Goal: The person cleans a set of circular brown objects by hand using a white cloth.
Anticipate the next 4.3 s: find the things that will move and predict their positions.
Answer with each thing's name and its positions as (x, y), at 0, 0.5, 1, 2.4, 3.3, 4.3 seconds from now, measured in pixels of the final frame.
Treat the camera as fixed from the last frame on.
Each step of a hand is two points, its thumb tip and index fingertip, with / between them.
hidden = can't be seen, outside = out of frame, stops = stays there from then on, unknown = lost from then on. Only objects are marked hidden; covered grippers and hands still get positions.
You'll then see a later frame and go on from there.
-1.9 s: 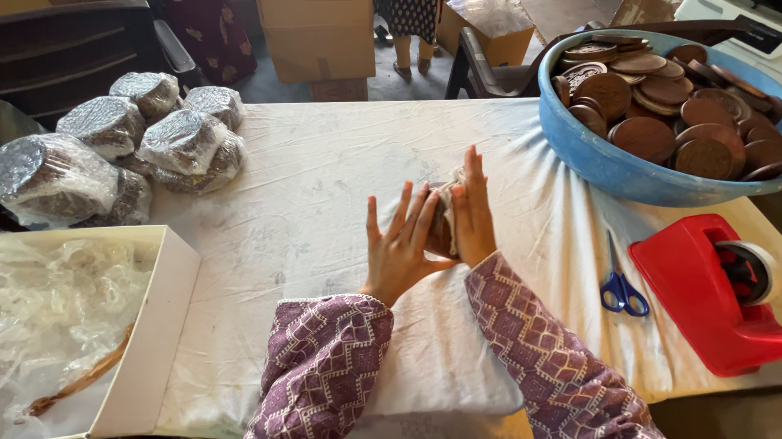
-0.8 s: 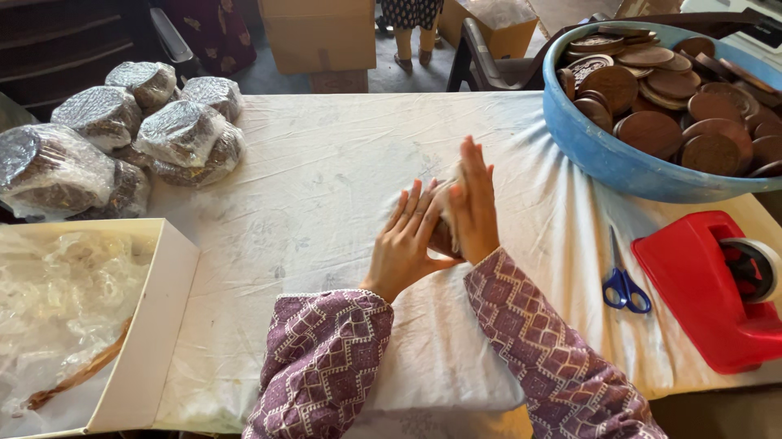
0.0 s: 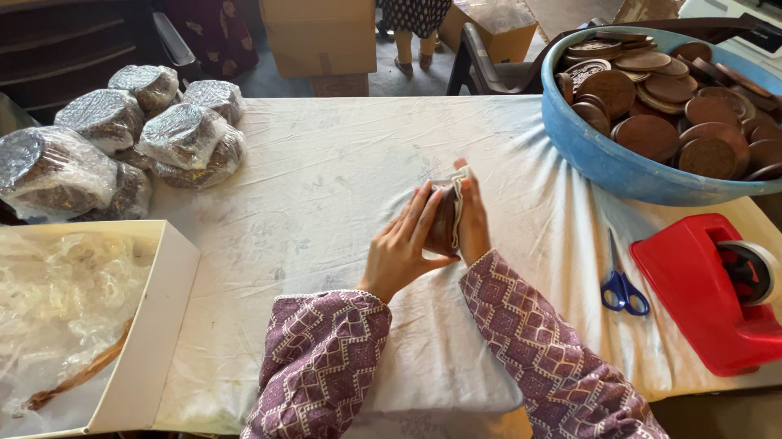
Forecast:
round brown wooden coaster holder: (440, 221) (406, 223) (403, 220) (388, 213) (420, 211) (420, 224)
small white cloth: (458, 202) (444, 222) (441, 206) (403, 230) (450, 209) hidden
left hand: (463, 266)/(438, 194) (450, 259)/(430, 183) (449, 251)/(409, 175) (369, 190)/(400, 196) (404, 206)/(400, 215) (416, 210)/(438, 216)
right hand: (469, 181)/(459, 161) (439, 191)/(419, 192) (428, 200)/(423, 193) (388, 235)/(408, 198) (442, 219)/(451, 165) (425, 207)/(419, 207)

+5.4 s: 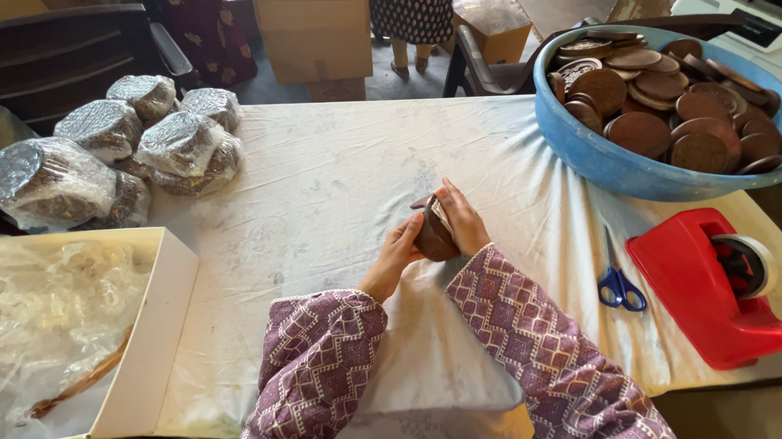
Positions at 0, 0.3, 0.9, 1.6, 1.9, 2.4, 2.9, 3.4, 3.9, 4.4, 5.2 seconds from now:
small white cloth: (441, 215) (447, 218) (448, 222) (427, 226) (414, 221) (438, 212) (413, 232) (440, 233) (420, 215) (422, 221) (427, 231)
left hand: (415, 217)/(435, 222) (411, 217)/(427, 214) (412, 215)/(424, 210) (409, 213)/(424, 209) (414, 218)/(407, 202) (408, 209)/(426, 200) (392, 206)/(417, 199) (406, 212)/(426, 208) (401, 211)/(419, 207) (406, 212)/(417, 204) (397, 208)/(426, 205)
right hand: (445, 187)/(445, 180) (403, 231)/(406, 193) (445, 195)/(438, 187) (423, 209)/(425, 181) (407, 218)/(425, 170) (435, 194)/(443, 169) (406, 210)/(408, 177) (439, 211)/(446, 183) (408, 195)/(405, 169) (416, 236)/(418, 195) (423, 234)/(421, 196)

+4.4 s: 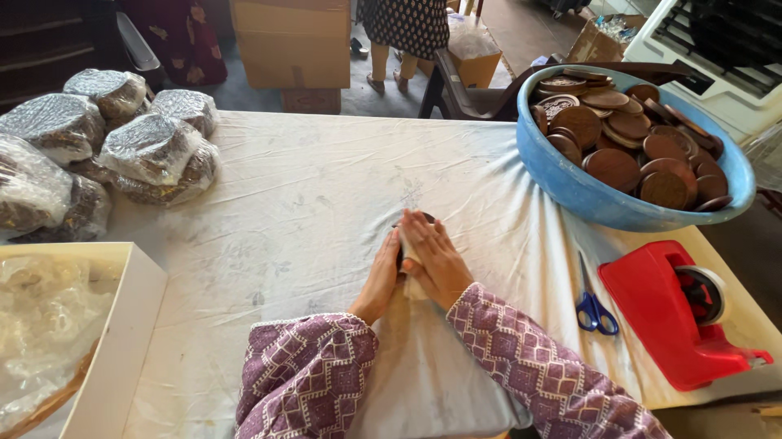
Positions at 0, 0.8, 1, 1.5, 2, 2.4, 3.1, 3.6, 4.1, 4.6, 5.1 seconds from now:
round brown wooden coaster holder: (413, 238) (408, 247) (414, 246) (413, 246) (406, 252) (423, 251) (432, 245) (428, 258) (428, 266) (426, 239) (453, 261)
small white cloth: (409, 243) (415, 255) (409, 275) (429, 245) (408, 278) (442, 248) (411, 283) (443, 250) (445, 250) (443, 251) (507, 191)
left hand: (393, 233)/(401, 224) (385, 230)/(412, 226) (379, 231)/(404, 218) (379, 233)/(409, 224) (385, 234)/(414, 227) (415, 242)/(416, 233) (385, 238)/(418, 223) (438, 265)/(424, 244) (430, 270)/(422, 244) (418, 244)/(409, 213) (436, 260)/(433, 229)
right hand: (405, 260)/(407, 217) (411, 257)/(410, 218) (393, 249)/(388, 210) (424, 219)/(422, 194) (390, 252)/(387, 213) (441, 215)/(419, 207) (399, 258)/(388, 222) (444, 219)/(429, 218) (449, 219)/(435, 227) (450, 230)/(446, 225) (518, 168)/(531, 158)

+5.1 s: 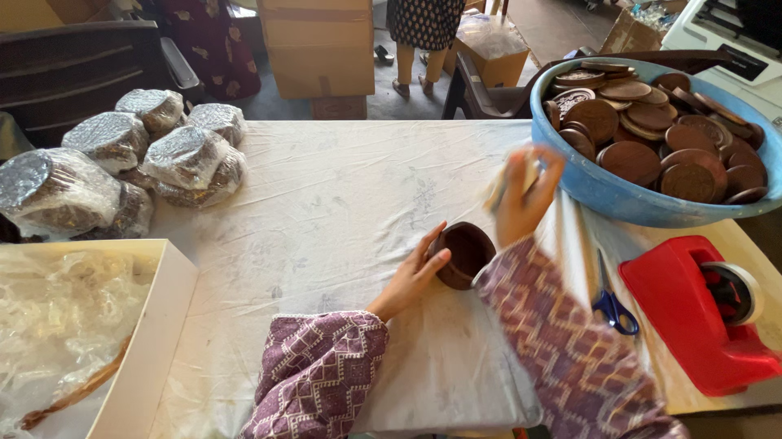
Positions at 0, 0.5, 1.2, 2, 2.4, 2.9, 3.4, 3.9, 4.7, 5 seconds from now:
round brown wooden coaster holder: (462, 255) (441, 238) (430, 244) (429, 247) (432, 247) (432, 246) (430, 248) (428, 245) (431, 248) (431, 251)
small white cloth: (511, 183) (529, 105) (485, 192) (445, 270) (439, 273) (430, 278) hidden hidden (444, 273) (453, 257)
left hand: (444, 254)/(442, 224) (440, 248)/(416, 207) (437, 247)/(416, 206) (426, 239)/(421, 209) (427, 240)/(423, 209) (429, 241)/(424, 209) (427, 239)/(425, 209) (425, 236)/(423, 207) (427, 242)/(423, 211) (427, 243)/(424, 213)
right hand: (520, 160)/(535, 150) (516, 111)/(539, 104) (450, 263)/(444, 244) (446, 271)/(440, 261) (444, 275)/(441, 265) (439, 276)/(427, 265) (451, 270)/(444, 259) (456, 257)/(445, 244) (445, 274)/(436, 264) (452, 254)/(441, 244)

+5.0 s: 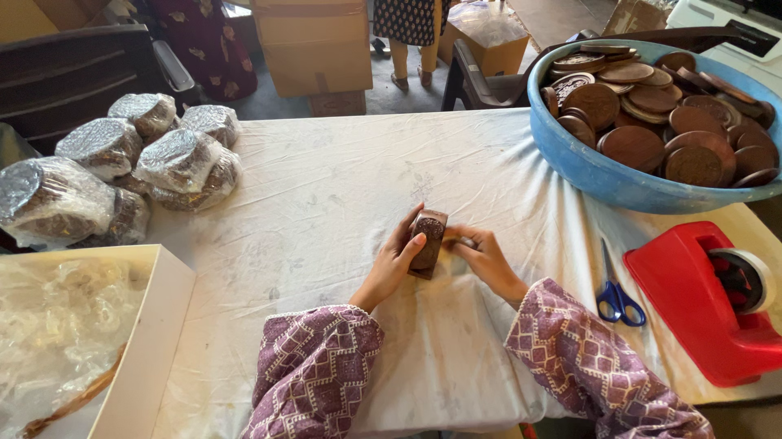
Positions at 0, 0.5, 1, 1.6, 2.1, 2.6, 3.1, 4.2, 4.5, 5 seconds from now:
round brown wooden coaster holder: (426, 243) (427, 239) (411, 228) (436, 251) (425, 226) (431, 228) (435, 232) (440, 245) stops
small white cloth: (450, 248) (438, 269) (449, 230) (467, 221) (442, 229) (437, 269) (452, 233) (446, 235) (425, 250) (433, 247)
left hand: (422, 235)/(419, 204) (422, 232)/(419, 201) (389, 213)/(394, 192) (404, 216)/(427, 209) (405, 219)/(420, 211) (423, 231)/(428, 215) (425, 232)/(429, 213) (417, 227)/(439, 235) stops
right hand: (449, 245)/(438, 235) (439, 264)/(428, 255) (458, 230)/(449, 218) (459, 228)/(463, 206) (451, 238)/(447, 225) (433, 263)/(424, 250) (451, 258)/(442, 251) (452, 239)/(444, 223) (451, 259)/(431, 254) (453, 253)/(433, 250)

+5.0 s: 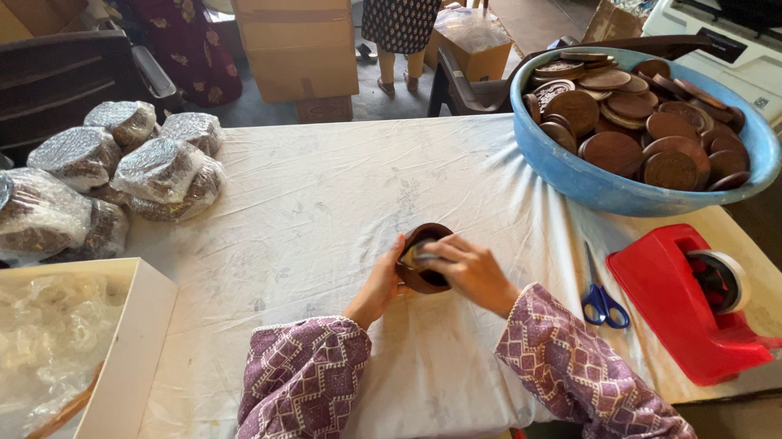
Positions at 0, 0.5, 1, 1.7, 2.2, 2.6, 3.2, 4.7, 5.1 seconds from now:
round brown wooden coaster holder: (426, 257) (425, 260) (428, 266) (427, 256) (427, 256) (427, 252) (412, 245) (365, 232) (365, 232)
small white cloth: (419, 255) (429, 247) (438, 280) (423, 256) (433, 251) (430, 252) (425, 254) (442, 265) (458, 273)
left hand: (398, 235)/(425, 242) (399, 237)/(425, 244) (403, 240)/(425, 254) (400, 241)/(417, 239) (395, 240)/(416, 241) (409, 243)/(415, 233) (390, 232)/(406, 225) (438, 268)/(429, 247) (449, 279)/(450, 259)
right hand: (439, 260)/(419, 258) (444, 258)/(442, 254) (443, 267)/(443, 269) (429, 256)/(419, 243) (454, 255)/(441, 256) (442, 257)/(427, 248) (443, 256)/(434, 246) (495, 185)/(497, 165) (590, 104)/(603, 88)

